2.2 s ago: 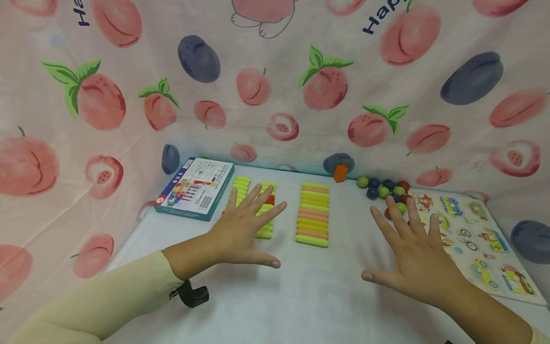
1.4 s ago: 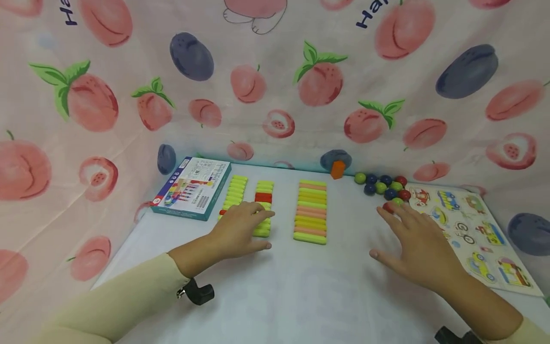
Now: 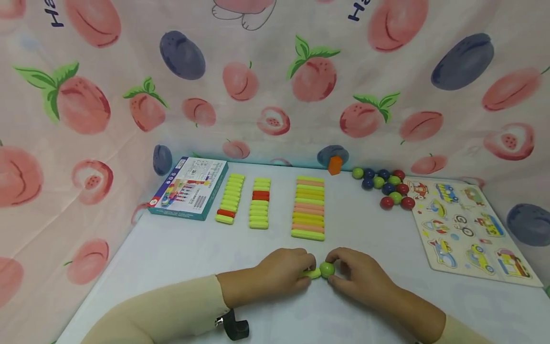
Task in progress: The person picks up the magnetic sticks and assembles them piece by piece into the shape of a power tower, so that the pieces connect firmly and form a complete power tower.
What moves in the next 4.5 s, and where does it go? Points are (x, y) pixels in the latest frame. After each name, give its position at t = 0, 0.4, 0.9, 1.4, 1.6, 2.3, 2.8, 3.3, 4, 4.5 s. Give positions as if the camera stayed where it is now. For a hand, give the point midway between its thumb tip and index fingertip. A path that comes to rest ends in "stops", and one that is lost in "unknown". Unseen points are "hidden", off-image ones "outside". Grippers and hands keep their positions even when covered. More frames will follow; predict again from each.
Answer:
short green magnetic stick: (313, 273) (316, 281) (312, 288) (318, 282) (315, 282) (319, 286) (318, 287) (312, 290) (314, 290) (320, 298)
short green magnetic stick: (258, 226) (258, 226) (258, 226) (258, 226) (258, 226) (258, 226) (260, 227) (295, 279) (300, 275) (305, 307)
green magnetic ball: (327, 270) (325, 273) hidden hidden hidden (312, 306) (316, 310) (309, 312) (314, 314) (334, 318)
red magnetic ball: (407, 204) (407, 212) (406, 222) (333, 275) (330, 274) (324, 268) (321, 269) (315, 271) (314, 270) hidden
left hand: (312, 275) (315, 291) (309, 285) (319, 284) (317, 284) (302, 259) (263, 229) (299, 277) (303, 277) (307, 298)
right hand: (328, 271) (377, 216) (403, 223) (333, 272) (327, 273) (322, 267) (320, 268) (315, 269) stops

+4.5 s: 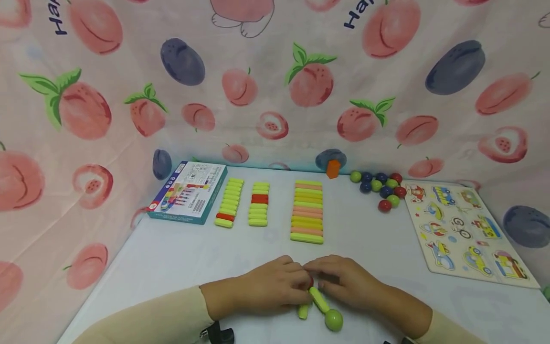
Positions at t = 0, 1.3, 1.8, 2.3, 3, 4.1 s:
short green magnetic stick: (319, 300) (289, 291) (292, 297) (298, 294) (307, 290) hidden
short green magnetic stick: (304, 309) (301, 301) (300, 289) (298, 276) (298, 277) (291, 289)
short green magnetic stick: (257, 223) (261, 225) (270, 250) (281, 287) hidden (294, 268)
green magnetic ball: (333, 320) (293, 270) (278, 299) (295, 305) (295, 306) hidden
red magnetic ball: hidden (285, 311) hidden hidden (317, 274) (279, 299)
left hand: (306, 301) (268, 228) (275, 248) (283, 283) (297, 304) (293, 292)
right hand: (312, 275) (294, 274) (280, 297) (297, 304) (316, 273) unknown

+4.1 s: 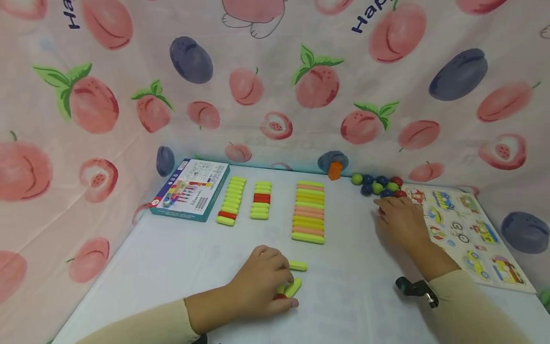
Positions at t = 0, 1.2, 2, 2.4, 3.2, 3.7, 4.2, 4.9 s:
short green magnetic stick: hidden hidden (283, 296) (285, 301) (285, 298) (287, 271) (292, 265) (291, 264)
short green magnetic stick: (293, 288) (299, 293) (301, 302) (304, 303) (302, 299) (302, 286) (305, 281) (303, 280)
short green magnetic stick: (297, 266) (307, 269) (303, 274) (300, 282) (298, 278) (305, 267) (310, 264) (308, 263)
short green magnetic stick: (259, 216) (259, 216) (259, 216) (259, 216) (259, 216) (261, 216) (262, 216) (280, 223)
green magnetic ball: hidden (291, 259) hidden hidden hidden (292, 254) (298, 249) (297, 249)
red magnetic ball: (280, 297) (283, 297) (283, 311) (287, 318) (287, 314) (283, 290) (286, 283) (284, 282)
red magnetic ball: hidden (318, 291) (318, 292) (317, 290) (316, 284) (320, 281) (323, 277) (322, 276)
left hand: (295, 290) (298, 295) (303, 274) (301, 283) (302, 280) (291, 238) (264, 221) (284, 227)

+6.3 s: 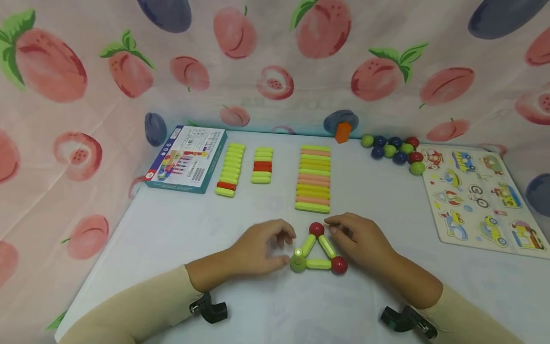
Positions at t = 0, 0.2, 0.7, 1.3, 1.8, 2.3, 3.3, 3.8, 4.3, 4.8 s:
short green magnetic stick: (319, 265) (317, 265) (315, 266) (319, 264) (321, 262) (330, 253) (316, 252) (316, 253) (315, 253) (320, 257)
short green magnetic stick: (327, 247) (327, 247) (317, 246) (315, 244) (314, 243) (310, 254) (298, 259) stops
short green magnetic stick: (308, 245) (309, 245) (299, 252) (301, 255) (301, 256) (324, 273) (315, 273) stops
short green magnetic stick: (298, 256) (298, 256) (296, 268) (304, 273) (308, 272) (349, 268) (337, 262) (336, 262) (337, 263) (337, 266)
short green magnetic stick: (261, 181) (261, 181) (262, 183) (283, 195) (296, 227) (302, 267) (299, 227) (302, 232) stops
short green magnetic stick: (261, 175) (261, 175) (264, 177) (258, 177) (258, 177) (258, 177) (294, 276) stops
green magnetic ball: (298, 265) (298, 265) (297, 275) (304, 279) (308, 279) (343, 273) (333, 266) (333, 267) stops
red magnetic ball: (339, 266) (338, 264) (334, 257) (333, 251) (334, 247) (318, 236) (300, 240) stops
red magnetic ball: (316, 229) (316, 229) (301, 233) (297, 236) (295, 238) (302, 275) (295, 283) stops
green magnetic ball: (417, 168) (417, 168) (417, 168) (417, 168) (417, 168) (417, 168) (417, 168) (417, 168) (371, 196) (305, 236)
right hand: (328, 231) (332, 255) (328, 259) (329, 252) (331, 245) (346, 268) (331, 267) (375, 197) unknown

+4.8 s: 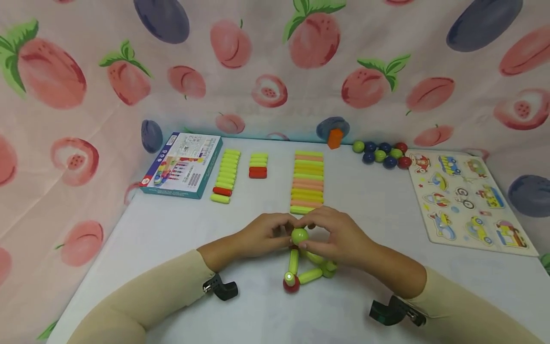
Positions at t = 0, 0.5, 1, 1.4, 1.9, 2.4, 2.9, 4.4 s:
short green magnetic stick: (315, 258) (312, 255) (307, 246) (306, 240) (306, 240) (307, 240) (308, 244) (295, 249)
short green magnetic stick: (293, 261) (293, 262) (294, 260) (309, 260) (308, 260) (310, 261) (315, 265) (316, 262)
short green magnetic stick: (310, 276) (310, 276) (314, 264) (324, 250) (323, 250) (325, 249) (326, 250) (311, 244)
short green magnetic stick: (331, 267) (331, 265) (330, 246) (324, 225) (324, 226) (323, 225) (322, 227) (296, 230)
short green magnetic stick: (297, 235) (298, 237) (289, 235) (291, 246) (291, 246) (292, 247) (295, 255) hidden
short green magnetic stick: (290, 279) (290, 279) (300, 277) (331, 267) (330, 267) (333, 267) (339, 267) (335, 246)
green magnetic ball: (328, 270) (328, 270) (325, 251) (320, 232) (319, 231) (319, 230) (318, 232) (294, 236)
red magnetic ball: (296, 244) (296, 245) (288, 242) (291, 252) (290, 252) (291, 253) (294, 260) (299, 278)
red magnetic ball: (291, 286) (291, 285) (300, 283) (327, 272) (327, 271) (329, 271) (333, 271) (329, 251)
green magnetic ball: (299, 236) (300, 226) (291, 224) (292, 235) (292, 235) (294, 237) (297, 244) (301, 264)
blue magnetic ball: (389, 162) (389, 162) (387, 163) (390, 164) (334, 215) (327, 214) (327, 216) (298, 218)
red magnetic ball: (405, 162) (405, 162) (405, 162) (405, 162) (405, 162) (405, 162) (405, 162) (393, 162)
left hand: (300, 235) (299, 240) (290, 244) (295, 254) (295, 255) (297, 255) (293, 259) (297, 229)
right hand: (299, 233) (300, 224) (377, 167) (387, 163) (336, 214) (330, 212) (336, 274) (390, 162)

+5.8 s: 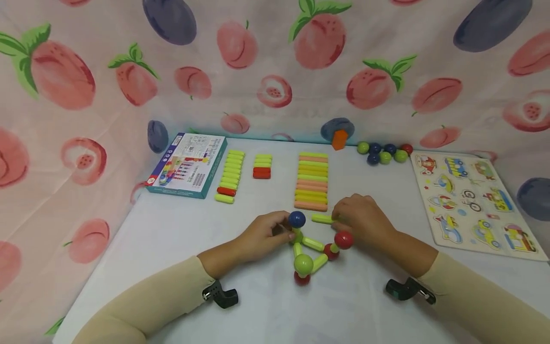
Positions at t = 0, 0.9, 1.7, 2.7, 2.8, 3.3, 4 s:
short green magnetic stick: (297, 249) (298, 249) (297, 254) (309, 263) stops
short green magnetic stick: (319, 263) (318, 263) (319, 263) (313, 245) stops
short green magnetic stick: (335, 247) (336, 249) (333, 247) (304, 223) stops
green magnetic ball: (297, 237) (297, 236) (294, 239) (289, 268) stops
red magnetic ball: (302, 279) (301, 280) (303, 282) (328, 262) stops
red magnetic ball: (331, 252) (331, 253) (329, 251) (302, 231) stops
green magnetic ball: (303, 265) (303, 264) (305, 268) (337, 251) stops
blue magnetic ball: (297, 220) (298, 219) (296, 223) (291, 252) stops
red magnetic ball: (344, 239) (343, 241) (343, 239) (308, 212) stops
long green magnetic stick: (325, 220) (317, 235) (314, 238) (297, 239) stops
long pink magnetic stick: (311, 206) (311, 206) (311, 206) (311, 205) (312, 207) (327, 225) (317, 239)
left hand: (298, 231) (299, 231) (293, 239) (293, 221) (300, 216) (309, 220) (303, 225)
right hand: (333, 225) (320, 235) (329, 250) (318, 210) (322, 215) (328, 233) (329, 255)

